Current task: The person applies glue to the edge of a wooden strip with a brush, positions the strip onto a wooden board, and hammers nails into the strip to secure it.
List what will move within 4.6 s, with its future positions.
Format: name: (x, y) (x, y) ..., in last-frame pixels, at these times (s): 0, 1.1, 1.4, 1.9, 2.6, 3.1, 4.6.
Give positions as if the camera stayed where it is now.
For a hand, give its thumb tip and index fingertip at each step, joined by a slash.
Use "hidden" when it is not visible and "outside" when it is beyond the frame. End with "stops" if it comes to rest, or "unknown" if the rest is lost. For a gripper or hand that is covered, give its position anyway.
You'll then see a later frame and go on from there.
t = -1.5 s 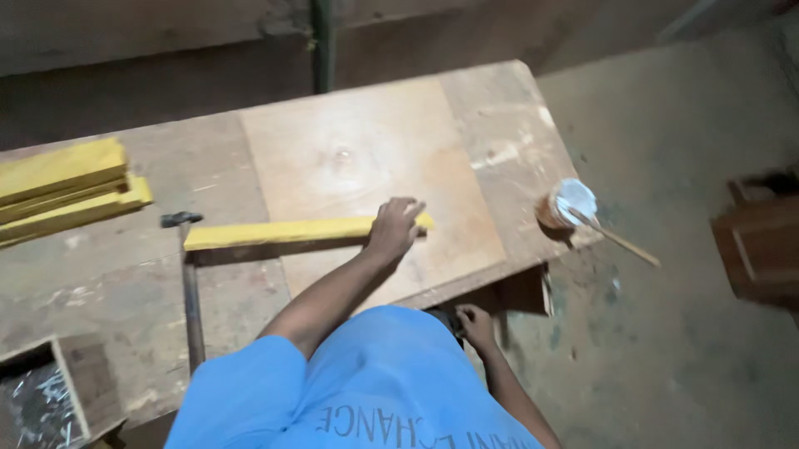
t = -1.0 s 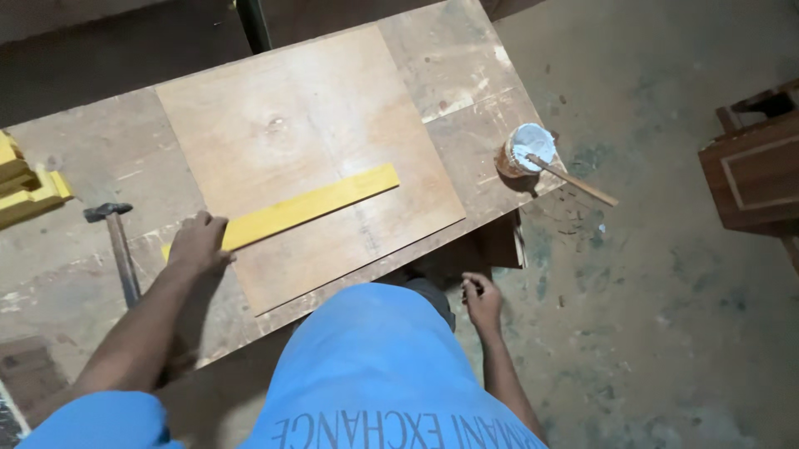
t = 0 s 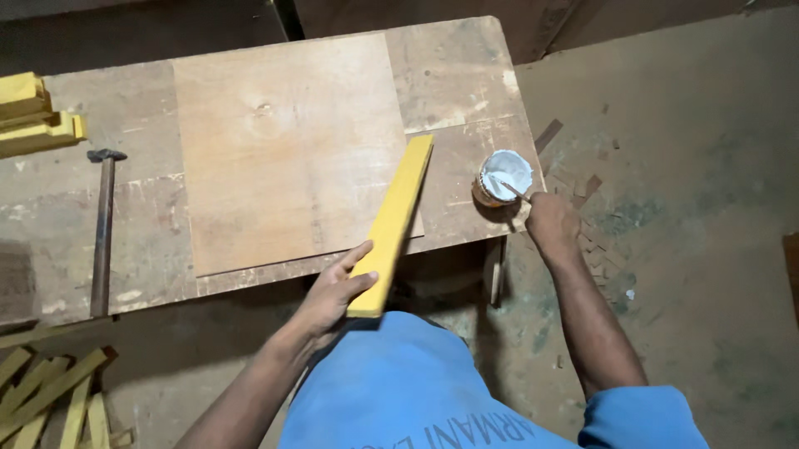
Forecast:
yellow wooden strip: (395, 222) (445, 202) (436, 206) (427, 204) (372, 215) (367, 213) (285, 238)
wooden glue brush: (529, 203) (543, 203) (535, 210) (533, 216) (524, 217) (503, 218) (398, 224)
left hand: (378, 276)/(374, 244) (469, 264)/(408, 194) (462, 263)/(396, 191) (443, 254)/(385, 197) (330, 289)/(324, 269) (314, 295)/(310, 279) (196, 291)/(192, 281)
right hand: (541, 210)/(537, 207) (556, 219)/(548, 206) (546, 233)/(544, 214) (549, 238)/(556, 232) (537, 241)/(535, 225) (524, 252)/(522, 237) (413, 255)/(412, 238)

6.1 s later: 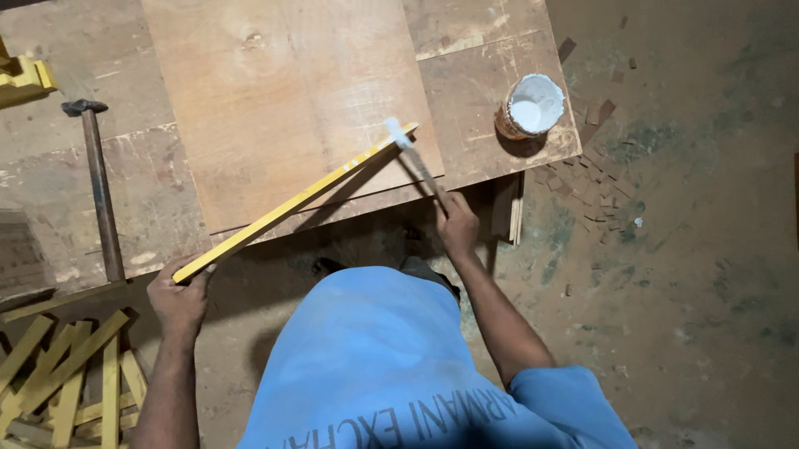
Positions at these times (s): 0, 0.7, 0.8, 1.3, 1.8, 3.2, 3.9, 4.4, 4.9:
yellow wooden strip: (297, 201) (300, 203) (302, 199) (299, 202) (292, 199) (282, 196) (265, 202) (258, 207) (247, 225)
wooden glue brush: (421, 168) (427, 142) (417, 150) (433, 159) (368, 182) (331, 185) (286, 230) (288, 243) (353, 195)
left hand: (211, 266)/(202, 255) (217, 269)/(206, 261) (218, 268)/(207, 261) (219, 267)/(209, 260) (210, 266)/(202, 257) (203, 255)/(196, 246) (196, 257)/(186, 248) (195, 259)/(186, 248) (198, 290)/(191, 266)
right hand: (437, 200)/(439, 184) (432, 177)/(436, 157) (422, 184)/(426, 168) (446, 190)/(442, 171) (380, 217)/(377, 197) (360, 228)/(355, 208) (322, 267)/(313, 247) (321, 287)/(309, 265) (316, 232)/(321, 205)

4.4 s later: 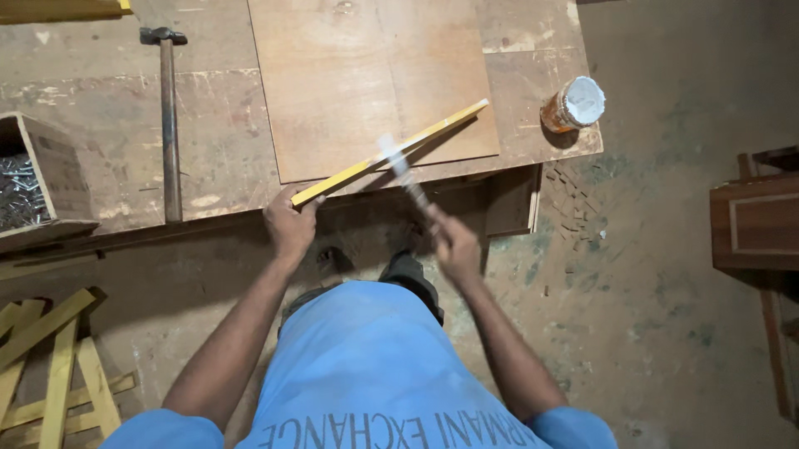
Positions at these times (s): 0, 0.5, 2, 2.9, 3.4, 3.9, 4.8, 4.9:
yellow wooden strip: (391, 152) (407, 157) (402, 154) (401, 152) (393, 153) (397, 153) (411, 147) (412, 144)
wooden glue brush: (412, 187) (467, 152) (428, 174) (398, 205) (380, 231) (382, 208) (379, 213) (394, 196)
left hand: (319, 197)/(312, 186) (348, 215)/(341, 193) (338, 204)/(329, 185) (339, 200)/(329, 184) (329, 203)/(327, 181) (343, 198)/(337, 181) (346, 197)/(338, 182) (333, 196)/(332, 180)
right hand: (437, 229)/(431, 207) (428, 184)/(428, 163) (454, 218)/(448, 203) (427, 242)/(418, 221) (421, 267)/(411, 239) (407, 259)/(397, 233) (419, 253)/(404, 231) (440, 236)/(427, 214)

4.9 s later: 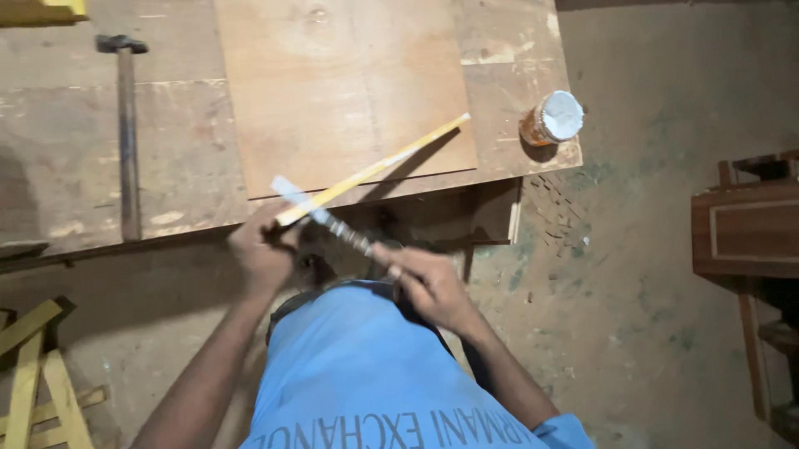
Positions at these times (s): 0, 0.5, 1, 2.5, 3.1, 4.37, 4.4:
yellow wooden strip: (373, 170) (384, 167) (385, 176) (384, 201) (385, 204) (390, 196) (393, 195)
wooden glue brush: (346, 233) (584, 146) (587, 160) stops
square plywood board: (347, 65) (347, 65) (347, 65) (352, 84) (348, 92) (370, 82) (370, 85)
left hand: (291, 225)/(289, 208) (300, 215)/(295, 204) (291, 212)/(295, 205) (256, 189)/(245, 199) (237, 170)/(238, 191) (281, 211)/(255, 178) (287, 221)/(258, 182)
right hand: (400, 268)/(386, 246) (593, 162)/(597, 161) (540, 148)/(542, 139) (479, 189)/(480, 176) (481, 189)/(487, 177) (492, 172)/(490, 157) (492, 171)/(490, 158)

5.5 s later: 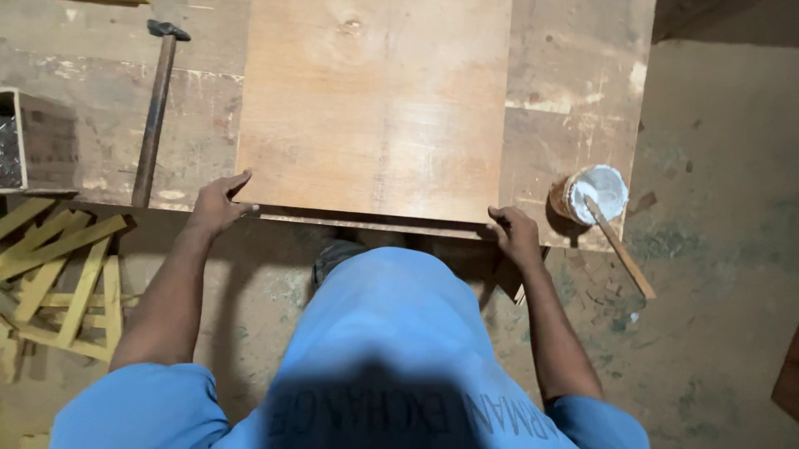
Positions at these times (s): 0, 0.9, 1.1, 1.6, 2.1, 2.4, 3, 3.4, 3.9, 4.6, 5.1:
square plywood board: (377, 81) (397, 104) (396, 98) (406, 97) (403, 93) (398, 90) (392, 92) (387, 92) (395, 92) (396, 98) (382, 89)
yellow wooden strip: hidden outside outside outside (83, 46) (109, 66) (244, 33) (232, 8) outside hidden hidden
left hand: (253, 209)/(246, 171) (199, 111)/(187, 70) (136, 10)/outside outside (212, 54)/(219, 42) (183, 68)/(188, 66) (236, 51)/(246, 35) (245, 26)/(245, 22) (253, 19)/(241, 1) (254, 39)/(250, 29) (280, 210)/(271, 179)
right hand: (491, 225)/(494, 212) (516, 173)/(510, 199) (512, 174)/(506, 200) (511, 173)/(502, 195) (505, 173)/(499, 193) (504, 169)/(492, 190) (503, 165)/(494, 183) (505, 166)/(492, 197) (507, 160)/(501, 182) (514, 170)/(507, 189) (517, 231)/(517, 203)

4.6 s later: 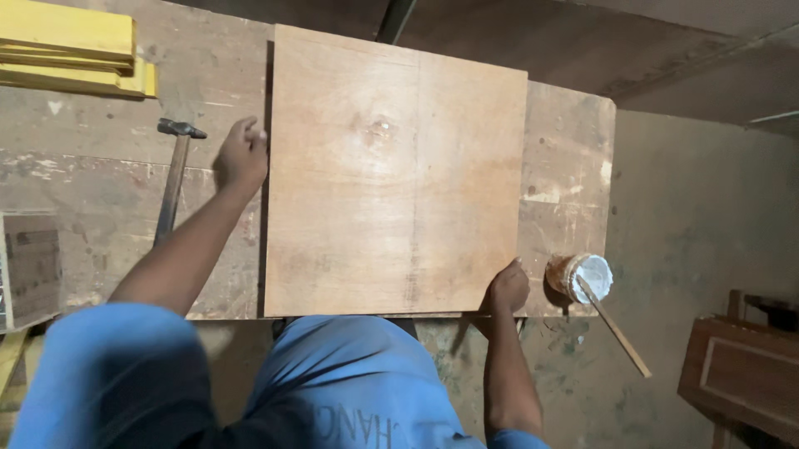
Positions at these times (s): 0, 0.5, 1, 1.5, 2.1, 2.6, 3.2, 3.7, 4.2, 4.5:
square plywood board: (396, 177) (403, 193) (405, 231) (405, 239) (413, 225) (410, 227) (411, 248) (415, 257) (412, 251) (410, 240)
left hand: (261, 136)/(252, 122) (295, 323)/(285, 290) (284, 325)/(280, 303) (280, 315)/(277, 297) (274, 296)/(252, 282) (275, 300)/(261, 286) (284, 308)/(282, 292) (286, 318)/(291, 312) (286, 315)/(287, 307) (289, 306)/(283, 295)
right hand: (518, 259)/(507, 271) (521, 316)/(522, 291) (512, 320)/(514, 306) (517, 317)/(515, 304) (514, 306)/(513, 305) (514, 306)/(515, 305) (523, 320)/(521, 313) (524, 316)/(521, 314) (523, 315)/(523, 307) (521, 304)/(522, 297)

